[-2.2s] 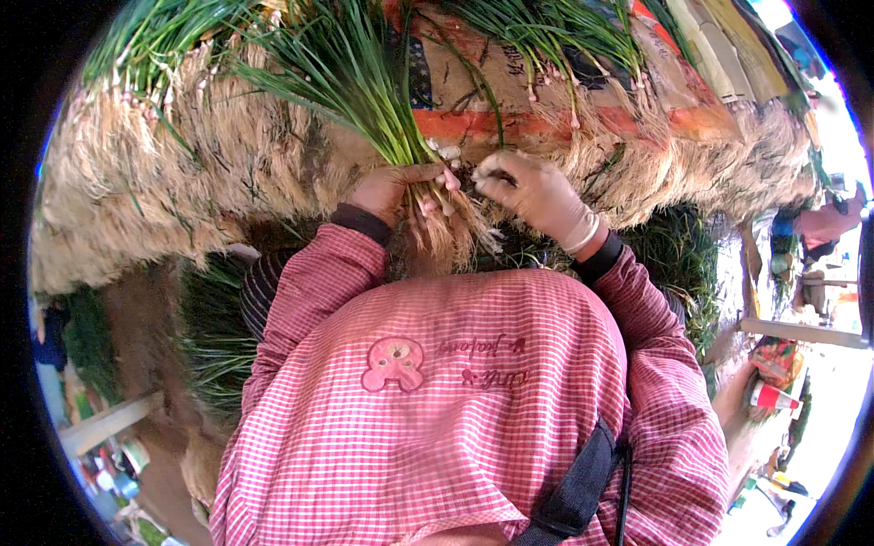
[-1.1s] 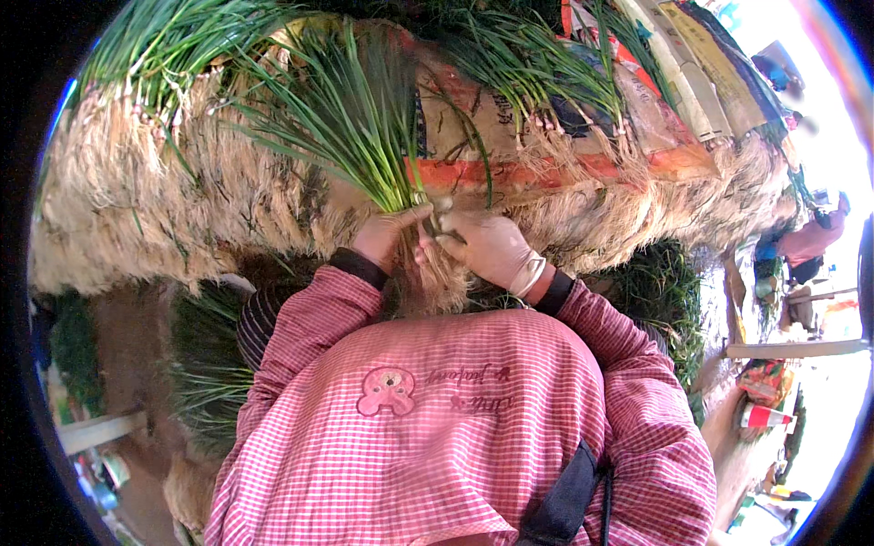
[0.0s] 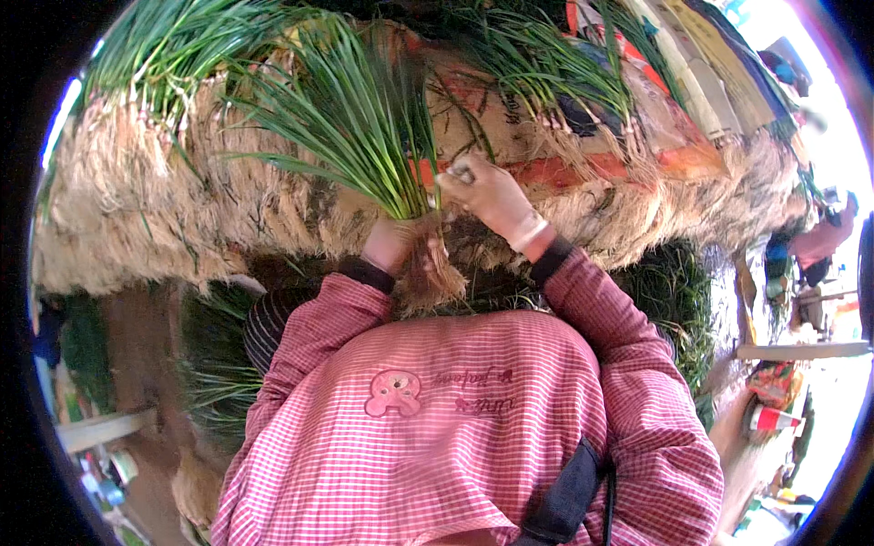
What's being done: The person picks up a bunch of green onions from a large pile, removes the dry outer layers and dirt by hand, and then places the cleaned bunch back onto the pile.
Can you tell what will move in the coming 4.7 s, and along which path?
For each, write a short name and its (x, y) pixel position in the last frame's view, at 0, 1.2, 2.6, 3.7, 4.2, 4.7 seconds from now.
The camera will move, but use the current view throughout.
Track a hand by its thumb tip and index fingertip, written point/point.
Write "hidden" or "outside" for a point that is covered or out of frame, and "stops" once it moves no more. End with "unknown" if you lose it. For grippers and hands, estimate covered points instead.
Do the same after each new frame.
large bunch of green onions: (385, 175) (329, 179) (334, 168) (382, 178) stops
left hand: (442, 215)/(442, 214) (326, 214)/(349, 200) (377, 197)/(383, 186) (436, 223)/(437, 230) (432, 225)/(437, 225) (430, 215)/(440, 227)
right hand: (445, 184)/(456, 178) (507, 111)/(485, 114) (552, 144)/(552, 130) (498, 142)/(502, 144) (441, 173)/(437, 175) (516, 259)/(516, 256)

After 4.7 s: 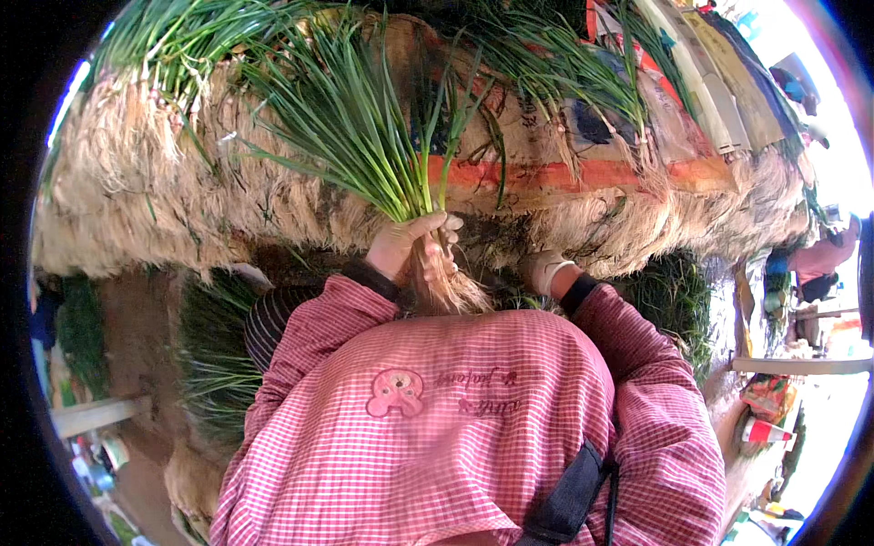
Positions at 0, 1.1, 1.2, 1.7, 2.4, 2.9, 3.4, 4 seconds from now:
large bunch of green onions: (393, 177) (398, 186) (402, 186) (397, 184) (389, 186) (383, 187) (403, 189) (334, 169)
left hand: (439, 214)/(449, 226) (435, 235)/(451, 226) (435, 234)/(452, 224) (432, 220)/(453, 225) (417, 226)/(437, 231) (416, 224)/(442, 229) (432, 229)/(453, 205) (379, 188)/(399, 160)
right hand: (519, 259)/(520, 256) (515, 181)/(508, 182) (516, 201)/(513, 195) (472, 240)/(471, 240) (484, 222)/(481, 205) (462, 232)/(456, 204) (526, 256)/(522, 242) (547, 108)/(548, 101)

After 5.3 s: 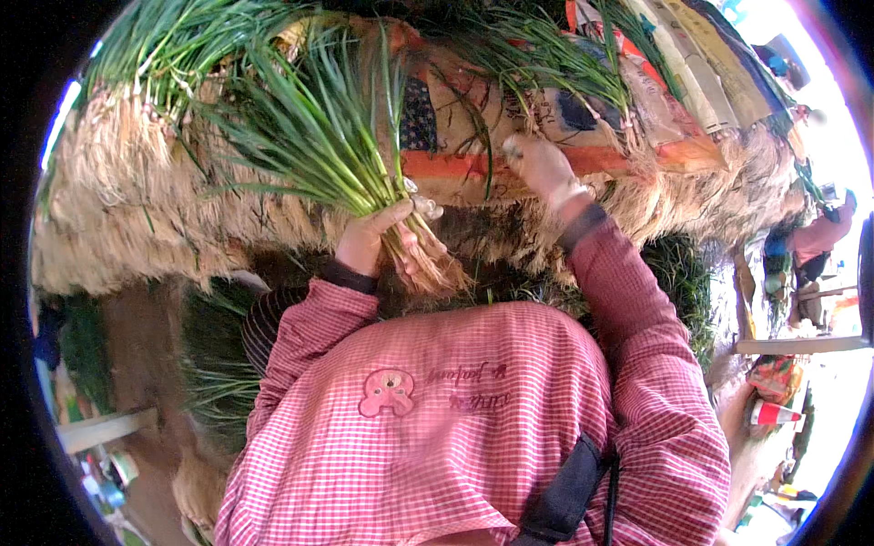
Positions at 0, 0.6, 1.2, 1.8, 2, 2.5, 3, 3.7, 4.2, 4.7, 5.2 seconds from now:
large bunch of green onions: (355, 177) (346, 170) (354, 149) (372, 167) (378, 168) (380, 174) (346, 173) (369, 161) (380, 168) (381, 175) (388, 180)
single green onion: (519, 102) (505, 89) (525, 91) (411, 155) (418, 162) (427, 163) hidden hidden hidden hidden hidden
green onion with bent leaf: hidden hidden hidden hidden hidden hidden hidden (447, 143) (427, 152) (425, 173) hidden
left hand: (407, 204)/(415, 196) (389, 192)/(399, 164) (395, 179)/(402, 150) (420, 192)/(430, 192) (427, 201)/(434, 197) (430, 203)/(442, 205) (397, 206)/(402, 186) (417, 192)/(426, 200) (427, 202)/(436, 206) (433, 209)/(444, 203) (432, 217)/(444, 229)
right hand: (513, 159)/(511, 151) (515, 149)/(512, 142) (532, 135)/(536, 117) (448, 221)/(449, 209) (467, 189)/(473, 184) (462, 181)/(451, 178) (538, 173)/(535, 168) (456, 209)/(467, 202) (423, 187)/(433, 185) (498, 281)/(496, 273) (445, 171)/(452, 166)

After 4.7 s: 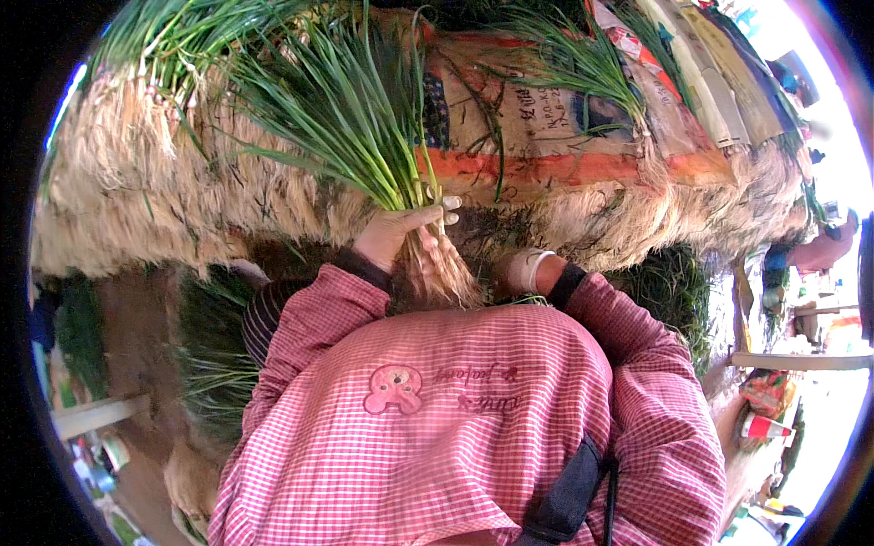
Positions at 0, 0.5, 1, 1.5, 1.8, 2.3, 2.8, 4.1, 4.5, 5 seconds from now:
large bunch of green onions: (385, 171) (392, 176) (373, 159) (354, 159) (379, 163) (387, 170) (387, 169) (353, 170) (355, 163) (362, 157)
single green onion: hidden hidden (630, 96) (549, 91) (432, 154) (433, 166) (425, 180) hidden hidden hidden
left hand: (437, 208)/(449, 201) (436, 215)/(447, 228) (420, 208)/(434, 192) (400, 191)/(413, 193) (429, 189)/(437, 201) (438, 206)/(451, 212) (428, 200)/(445, 211) (369, 200)/(413, 145) (397, 195)/(406, 190) (411, 193)/(423, 171)
right hand: (499, 281)/(497, 272) (450, 169)/(458, 164) (639, 130)/(648, 131) (566, 128)/(562, 124) (450, 220)/(453, 212) (464, 174)/(446, 147) (462, 229)/(462, 202) (632, 127)/(615, 118) (654, 195)/(653, 185) (624, 109)/(619, 111)

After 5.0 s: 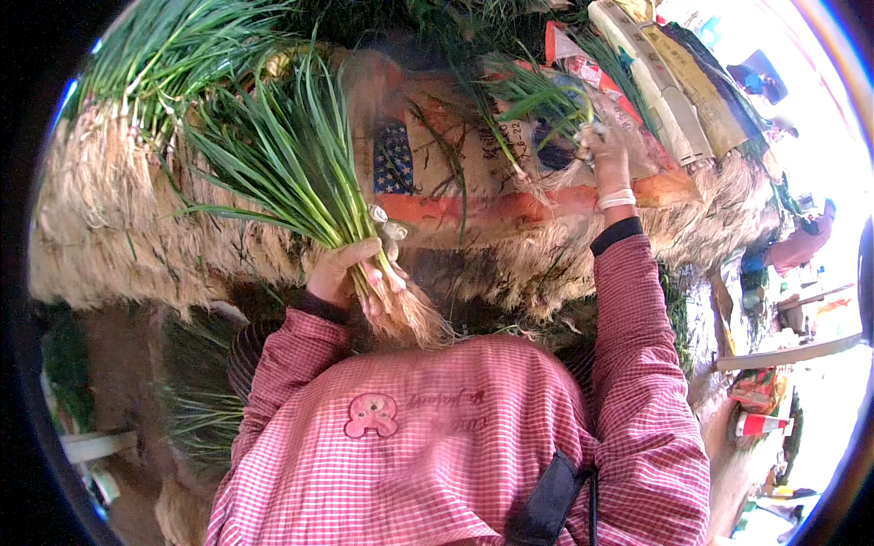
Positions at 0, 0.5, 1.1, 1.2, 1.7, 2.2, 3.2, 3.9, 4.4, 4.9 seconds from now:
large bunch of green onions: (328, 212) (320, 217) (323, 224) (325, 222) (351, 222) (351, 222) (348, 225) (349, 227) (342, 223) (324, 212)
single green onion: hidden hidden (554, 102) (548, 123) (444, 192) (396, 213) (400, 221) (404, 227) hidden hidden
left hand: (375, 245)/(385, 222) (357, 242)/(376, 240) (363, 256)/(383, 244) (366, 251)/(386, 233) (397, 243)/(410, 269) (401, 252)/(414, 252) (395, 266)/(411, 272) (400, 269)/(406, 266) (390, 265)/(403, 268) (363, 238)/(375, 220)
right hand: (582, 138)/(577, 140) (645, 286)/(654, 282) (571, 132)/(568, 128) (562, 161)/(565, 156) (458, 233)/(462, 230) (478, 266)/(476, 257) (466, 157)/(459, 164) (410, 179)/(410, 176) (509, 197)/(494, 196) (506, 185)/(511, 168)

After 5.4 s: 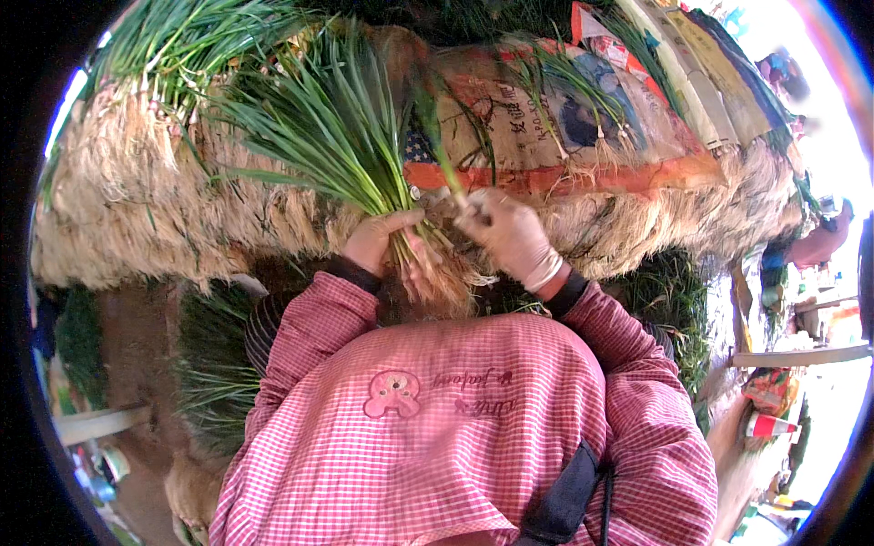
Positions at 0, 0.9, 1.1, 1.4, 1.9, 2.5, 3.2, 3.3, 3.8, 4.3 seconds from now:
large bunch of green onions: (369, 177) (377, 183) (366, 183) (362, 159) (389, 149) (387, 151) (394, 163) (392, 167) (389, 167) (376, 159)
thin green onion: (546, 116) (546, 116) (546, 116) (546, 116) (546, 116) (545, 111) (440, 165) (439, 170) hidden hidden
left hand: (410, 209)/(423, 217) (405, 214)/(420, 207) (400, 209)/(409, 197) (417, 182)/(421, 175) (436, 174)/(439, 168) (428, 177)/(443, 165) (454, 199)/(463, 204) (449, 201)/(454, 204) (431, 207)/(441, 204) (414, 176)/(420, 146)
right hand: (461, 216)/(470, 209) (486, 193)/(487, 184) (476, 224)/(472, 203) (563, 226)/(546, 211) (530, 234)/(519, 222) (559, 144)/(565, 135) (510, 236)/(507, 223) (520, 215)/(523, 206) (498, 174)/(486, 176) (597, 129)/(601, 126)

